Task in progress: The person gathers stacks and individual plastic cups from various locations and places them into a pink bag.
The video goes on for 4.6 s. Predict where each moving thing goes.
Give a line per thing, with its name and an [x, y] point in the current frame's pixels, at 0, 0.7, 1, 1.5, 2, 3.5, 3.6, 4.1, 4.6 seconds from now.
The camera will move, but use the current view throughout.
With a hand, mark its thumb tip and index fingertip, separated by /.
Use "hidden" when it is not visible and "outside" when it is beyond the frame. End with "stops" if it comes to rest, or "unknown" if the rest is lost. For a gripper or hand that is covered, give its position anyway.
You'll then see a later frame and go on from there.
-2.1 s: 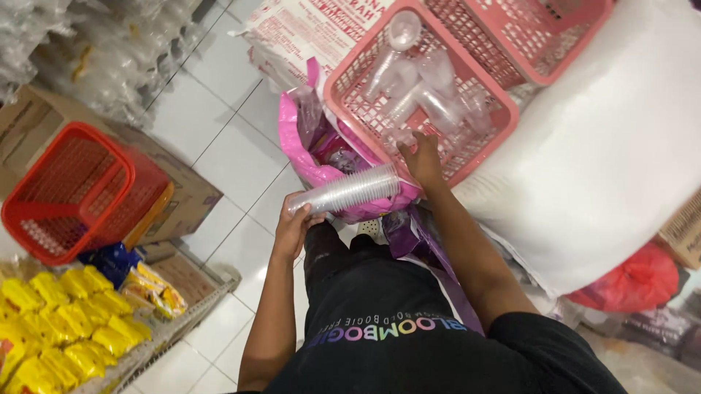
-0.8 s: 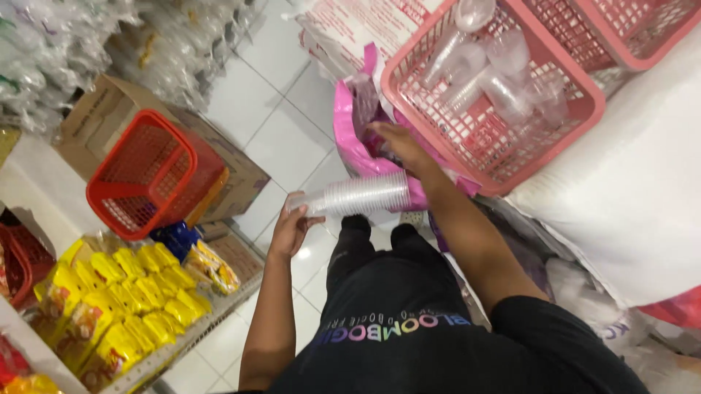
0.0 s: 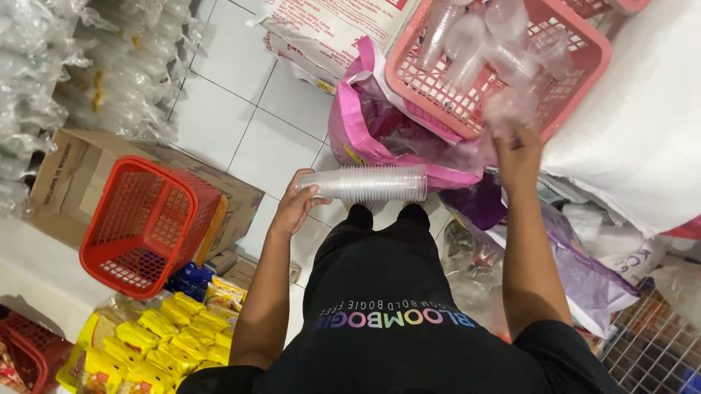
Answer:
long stack of clear plastic cups: [364, 184] [365, 169] [369, 170] [372, 171] [369, 174] [409, 153] [414, 153] [373, 136] [364, 140]
clear plastic sleeve with purple print: [498, 123] [517, 138] [419, 143] hidden hidden hidden hidden hidden hidden
short stack of clear cups: [508, 60] [508, 60] [508, 60] [508, 60] [508, 60] [481, 170] hidden hidden hidden
short stack of clear cups: hidden hidden hidden hidden hidden [479, 127] [479, 127] [450, 126] [438, 116]
left hand: [315, 185]/[316, 173] [316, 174]/[319, 162] [323, 178]/[322, 167] [331, 189]/[328, 178] [329, 197]/[327, 187] [380, 146]/[379, 129] [389, 146]/[394, 130] [343, 133]/[364, 123] [331, 140]/[353, 127]
right hand: [499, 133]/[507, 122] [554, 145]/[577, 136] [415, 157]/[416, 147] [436, 145]/[440, 134] [458, 99]/[458, 84] [460, 171]/[457, 156] [462, 171]/[461, 155] [473, 143]/[469, 125] [456, 118]/[448, 105]

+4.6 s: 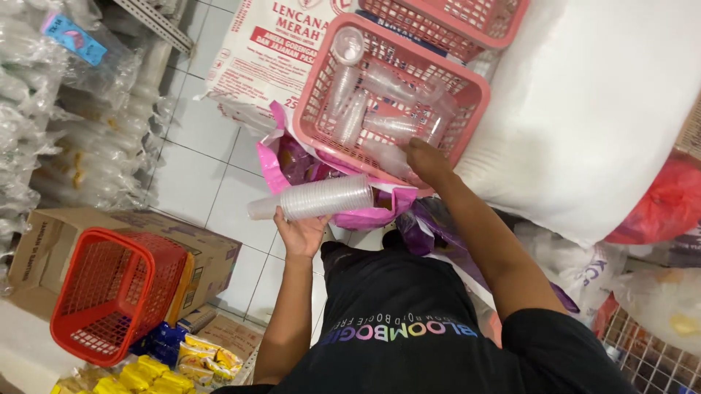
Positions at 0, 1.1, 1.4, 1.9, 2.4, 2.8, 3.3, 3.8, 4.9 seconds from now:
long stack of clear plastic cups: [311, 198] [364, 198] [371, 213] [326, 201] [325, 210] [317, 211] [321, 212] [275, 239] [292, 218]
short stack of clear cups: [389, 158] [474, 233] [438, 236] hidden hidden hidden hidden hidden hidden
short stack of clear cups: hidden [449, 205] [449, 205] [424, 195] [417, 187] [426, 175] [430, 245] [336, 255] hidden
left hand: [275, 205]/[300, 185] [330, 191]/[364, 177] [328, 200]/[357, 189] [287, 204]/[314, 187] [287, 219]/[310, 199] [279, 220]/[302, 199] [280, 206]/[310, 195] [222, 245]/[269, 232] [244, 225]/[280, 210]
right hand: [409, 156]/[399, 144] [492, 233]/[492, 213] [443, 231]/[448, 208] [445, 190]/[438, 171] [422, 181]/[412, 170] [438, 170]/[427, 156] [461, 245]/[459, 224] [349, 243]/[346, 226] [434, 158]/[428, 148]

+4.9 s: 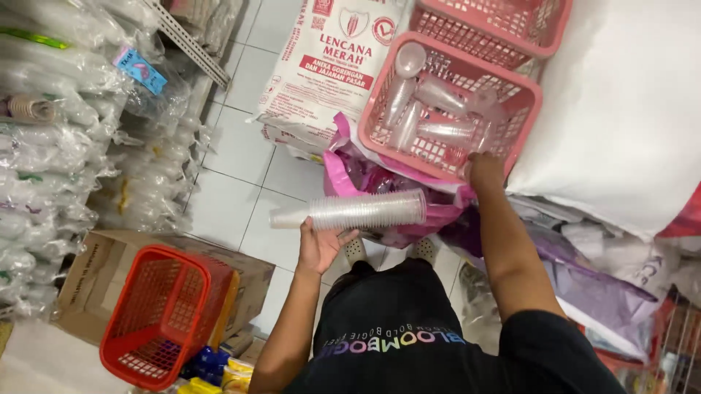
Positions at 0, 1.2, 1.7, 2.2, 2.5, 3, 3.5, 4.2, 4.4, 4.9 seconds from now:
long stack of clear plastic cups: [348, 211] [359, 213] [332, 206] [347, 179] [326, 173] [344, 201] [343, 195] [359, 217] [357, 236] [403, 246]
short stack of clear cups: [483, 137] [447, 123] [447, 153] [416, 186] hidden hidden hidden hidden hidden hidden
short stack of clear cups: [487, 105] [487, 105] [487, 105] [487, 105] [487, 105] [473, 128] [455, 144] [425, 187] hidden hidden
left hand: [306, 215]/[336, 204] [321, 228]/[338, 212] [296, 220]/[315, 205] [299, 170]/[332, 164] [279, 175]/[306, 164] [301, 212]/[323, 197] [303, 217]/[323, 198] [316, 239]/[336, 220] [310, 257]/[331, 235] [347, 228]/[359, 233]
right hand: [471, 165]/[465, 156] [428, 143]/[430, 131] [466, 151]/[453, 145] [415, 186]/[420, 157] [451, 162]/[449, 151] [465, 149]/[466, 125] [474, 146]/[465, 139] [443, 173]/[431, 174] [424, 178]/[407, 187] [394, 215]/[363, 231]

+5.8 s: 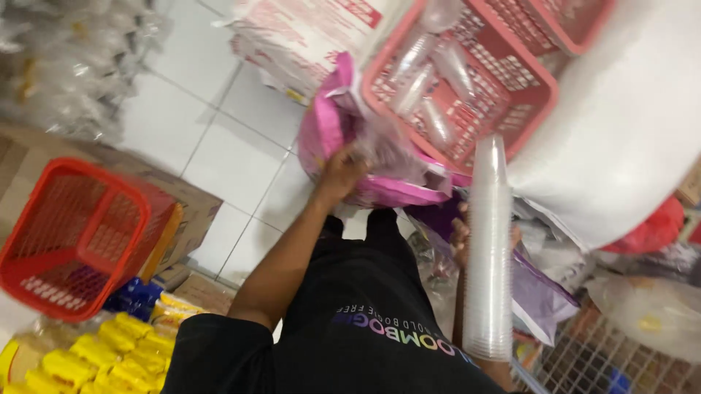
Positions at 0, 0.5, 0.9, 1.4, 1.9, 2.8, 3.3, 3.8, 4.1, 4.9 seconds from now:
long stack of clear plastic cups: [490, 250] [445, 241] [385, 277] [430, 288] [477, 292] [379, 314] [333, 306] [285, 277] [253, 264] [196, 211]
clear plastic sleeve with purple print: [386, 153] [186, 217] [201, 304] [313, 289] [362, 253] [299, 282] [253, 270] [180, 246] [151, 252] [119, 177]
left hand: [366, 164]/[369, 155] [164, 245]/[173, 233] [215, 321]/[193, 304] [295, 293]/[310, 289] [358, 249]/[353, 242] [276, 263]/[272, 249] [227, 266]/[228, 254] [247, 275]/[236, 253] [199, 263]/[192, 248] [144, 192]/[142, 185]
right hand: [523, 229]/[480, 198] [466, 210]/[407, 187] [394, 237]/[335, 239] [426, 248]/[375, 265] [467, 246]/[420, 257] [369, 284]/[335, 308] [310, 279]/[285, 303] [257, 247]/[233, 269] [244, 234]/[225, 255] [168, 190]/[175, 185]

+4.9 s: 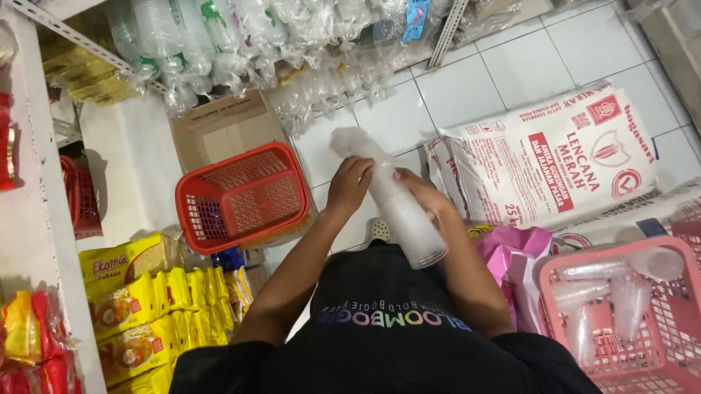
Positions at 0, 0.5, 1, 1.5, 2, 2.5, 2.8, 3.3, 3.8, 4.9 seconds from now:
long stack of clear plastic cups: [401, 208] [437, 163] [430, 158] [436, 148] [446, 132] [460, 143] [508, 206] [589, 312] outside outside
clear plastic sleeve with purple print: [356, 146] [390, 135] [410, 92] [431, 125] [439, 134] [448, 133] [533, 179] [586, 313] outside outside
left hand: [372, 169]/[373, 162] [402, 154]/[401, 148] [423, 126]/[424, 121] [420, 120]/[421, 118] [432, 112]/[433, 111] [469, 121]/[472, 118] [534, 176]/[550, 178] [608, 298]/[614, 297] outside outside
right hand: [388, 177]/[387, 172] [440, 125]/[402, 140] [431, 130]/[429, 127] [466, 117]/[443, 127] [462, 129]/[456, 121] [477, 143]/[491, 115] [516, 183]/[520, 174] [595, 316]/[599, 309] outside outside

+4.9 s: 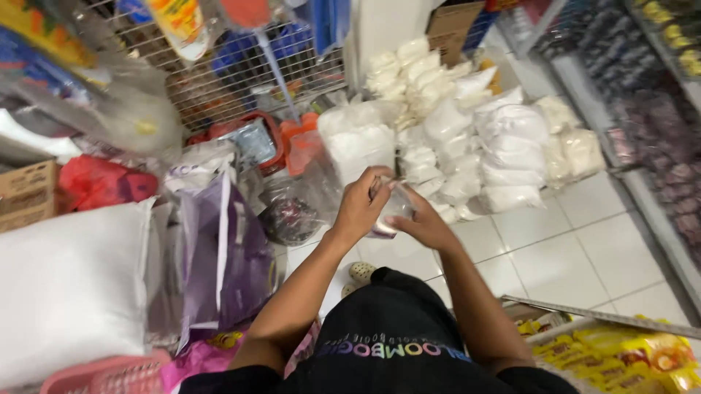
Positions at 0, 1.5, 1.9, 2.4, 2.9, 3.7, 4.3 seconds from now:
long stack of clear plastic cups: [388, 210] [446, 123] [418, 154] [377, 177] [343, 183] [337, 239] [413, 215]
clear plastic sleeve with purple print: [388, 210] [446, 123] [418, 154] [374, 176] [343, 186] [337, 248] [412, 212]
left hand: [389, 188]/[390, 174] [441, 119]/[434, 128] [413, 133]/[410, 138] [392, 196]/[355, 160] [363, 190]/[333, 161] [351, 235]/[319, 183] [418, 208]/[413, 190]
right hand: [390, 217]/[388, 185] [448, 133]/[435, 102] [409, 147]/[400, 146] [361, 144]/[351, 155] [374, 162]/[366, 138] [379, 203]/[381, 194] [426, 192]/[436, 180]

